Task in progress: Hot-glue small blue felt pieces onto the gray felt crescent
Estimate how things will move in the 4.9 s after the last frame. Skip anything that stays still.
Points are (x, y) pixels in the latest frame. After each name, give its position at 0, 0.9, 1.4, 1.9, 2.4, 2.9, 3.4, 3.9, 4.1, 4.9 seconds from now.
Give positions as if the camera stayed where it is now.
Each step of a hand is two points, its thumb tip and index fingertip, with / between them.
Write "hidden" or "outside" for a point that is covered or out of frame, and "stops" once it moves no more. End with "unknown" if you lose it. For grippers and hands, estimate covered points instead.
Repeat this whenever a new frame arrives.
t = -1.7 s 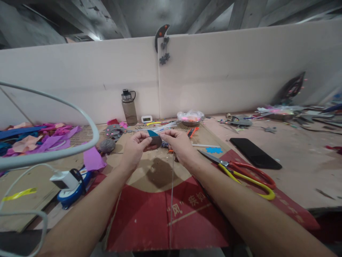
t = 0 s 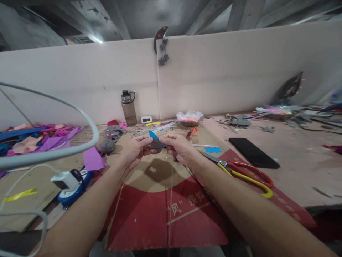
gray felt crescent with blue tip and string: (156, 143) (162, 147) (163, 150) (161, 149) (162, 148) (159, 146) (159, 143) stops
left hand: (154, 139)/(152, 141) (161, 155)/(158, 152) (160, 152)/(158, 153) (152, 140)/(150, 141) (162, 145)/(157, 144) (160, 140)/(157, 143) (159, 139)/(153, 139) (160, 139)/(155, 139) (158, 139)/(153, 139) (158, 139)/(151, 135)
right hand: (160, 138)/(162, 142) (166, 137)/(174, 139) (166, 138)/(174, 140) (167, 137)/(173, 140) (165, 138)/(169, 142) (163, 138)/(165, 142) (162, 138)/(165, 142) (162, 138)/(163, 141) (161, 138)/(162, 140) (163, 136)/(164, 139)

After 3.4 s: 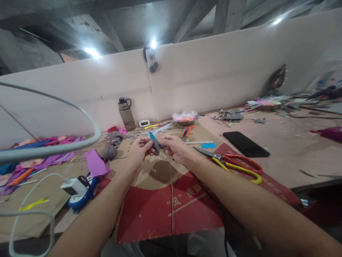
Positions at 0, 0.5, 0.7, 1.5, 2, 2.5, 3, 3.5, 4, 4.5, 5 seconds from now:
gray felt crescent with blue tip and string: (156, 144) (154, 145) (154, 145) (155, 144) (157, 143) (158, 146) (156, 145) (154, 143) (140, 137) stops
blue hot glue gun: (162, 147) (162, 147) (162, 147) (162, 147) (162, 147) hidden hidden hidden (168, 146) (169, 144) (166, 129)
left hand: (155, 141)/(150, 141) (156, 141)/(152, 141) (155, 141)/(150, 141) (154, 141)/(148, 137) (159, 144)/(155, 137) (156, 141)/(158, 140) (154, 140)/(154, 140) (154, 140)/(153, 139) (133, 133)/(132, 134) stops
right hand: (158, 140)/(161, 143) (158, 139)/(159, 142) (158, 140)/(158, 141) (159, 137)/(160, 141) (157, 139)/(159, 141) (156, 139)/(159, 141) (156, 141)/(158, 142) (156, 141)/(157, 143) (168, 144)/(174, 148) (170, 148)/(171, 147) (163, 141)/(162, 131)

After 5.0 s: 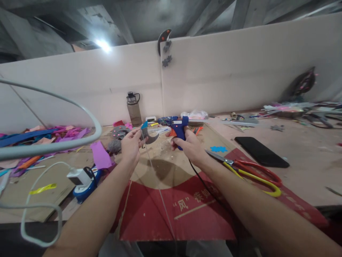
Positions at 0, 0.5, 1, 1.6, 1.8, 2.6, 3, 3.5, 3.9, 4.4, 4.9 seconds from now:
gray felt crescent with blue tip and string: (147, 135) (149, 137) (149, 136) (149, 136) (149, 136) (149, 135) (149, 135) (146, 129) (153, 134) (157, 135) (159, 135)
blue hot glue gun: (178, 126) (169, 131) (167, 132) (169, 131) (170, 131) (171, 130) (175, 129) (170, 150) stops
left hand: (142, 129)/(141, 129) (146, 130)/(145, 130) (146, 130)/(146, 130) (145, 130)/(145, 130) (146, 130)/(145, 130) (145, 130)/(144, 129) (144, 129)/(143, 130) (144, 129)/(145, 127) (154, 134)/(155, 131) stops
right hand: (173, 139)/(172, 129) (166, 142)/(165, 137) (165, 143)/(164, 136) (167, 142)/(166, 135) (167, 142)/(166, 135) (170, 140)/(167, 136) (171, 138)/(171, 135) (172, 143)/(178, 146) (157, 139)/(160, 137) (162, 137)/(161, 137) (164, 136)/(163, 138)

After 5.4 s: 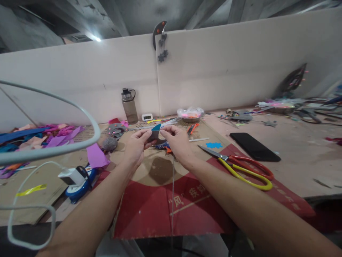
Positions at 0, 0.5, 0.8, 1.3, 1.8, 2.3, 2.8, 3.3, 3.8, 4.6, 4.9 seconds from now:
gray felt crescent with blue tip and string: (155, 133) (156, 134) (155, 135) (158, 142) (162, 145) (157, 138) (139, 127) (119, 122) (127, 121) (140, 129) (142, 129)
blue hot glue gun: (164, 146) (164, 146) (164, 146) (164, 146) (164, 146) (164, 146) (164, 146) (164, 146) (170, 147) (178, 116) (170, 122)
left hand: (152, 131)/(152, 132) (154, 132)/(153, 132) (153, 132)/(153, 133) (156, 132)/(155, 135) (161, 136)/(162, 133) (159, 135)/(161, 135) (134, 123)/(133, 124) (112, 117)/(113, 119) (121, 118)/(122, 120) (136, 124)/(135, 126) (138, 125)/(137, 128)
right hand: (162, 130)/(160, 133) (162, 131)/(161, 134) (160, 133)/(160, 136) (156, 136)/(156, 137) (159, 134)/(159, 135) (160, 134)/(157, 135) (149, 150)/(148, 153) (190, 122)/(186, 131) (173, 144)/(180, 147) (175, 132)/(175, 125) (167, 137)/(165, 131)

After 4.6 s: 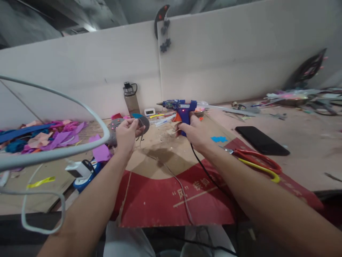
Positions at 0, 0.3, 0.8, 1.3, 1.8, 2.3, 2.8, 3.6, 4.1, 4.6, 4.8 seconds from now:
gray felt crescent with blue tip and string: (143, 123) (144, 123) (145, 123) (145, 123) (145, 122) (145, 122) (145, 122) (145, 122) (146, 122) (149, 122) (151, 123)
blue hot glue gun: (182, 109) (174, 115) (168, 121) (167, 122) (169, 121) (170, 120) (171, 120) (170, 120) (176, 117) (171, 129) (170, 133)
left hand: (139, 118)/(137, 120) (141, 119)/(140, 122) (143, 120)/(142, 122) (143, 120)/(143, 123) (142, 120)/(142, 123) (141, 120)/(142, 122) (141, 120)/(142, 122) (142, 120)/(142, 122) (142, 120)/(142, 122) (146, 122)/(146, 123) (149, 126)/(150, 125)
right hand: (178, 126)/(178, 118) (170, 131)/(168, 125) (167, 135)/(164, 131) (165, 133)/(164, 129) (166, 133)/(165, 131) (167, 132)/(165, 130) (167, 132)/(165, 131) (166, 132)/(165, 134) (171, 128)/(171, 125) unknown

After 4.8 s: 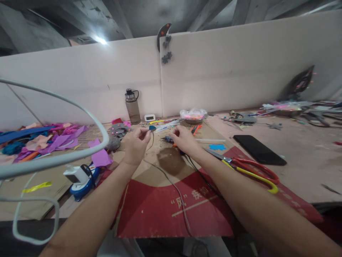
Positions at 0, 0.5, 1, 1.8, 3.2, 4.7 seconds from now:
gray felt crescent with blue tip and string: (152, 129) (155, 132) (158, 135) stops
left hand: (150, 131)/(150, 131) (153, 131)/(153, 132) (155, 132)/(154, 134) (156, 132)/(155, 134) (157, 131)/(158, 134) (159, 133)/(158, 134)
right hand: (170, 134)/(174, 136) (163, 133)/(163, 132) (165, 129)/(165, 133) (164, 130)/(165, 134) (164, 134)/(168, 135) (165, 134)/(169, 136)

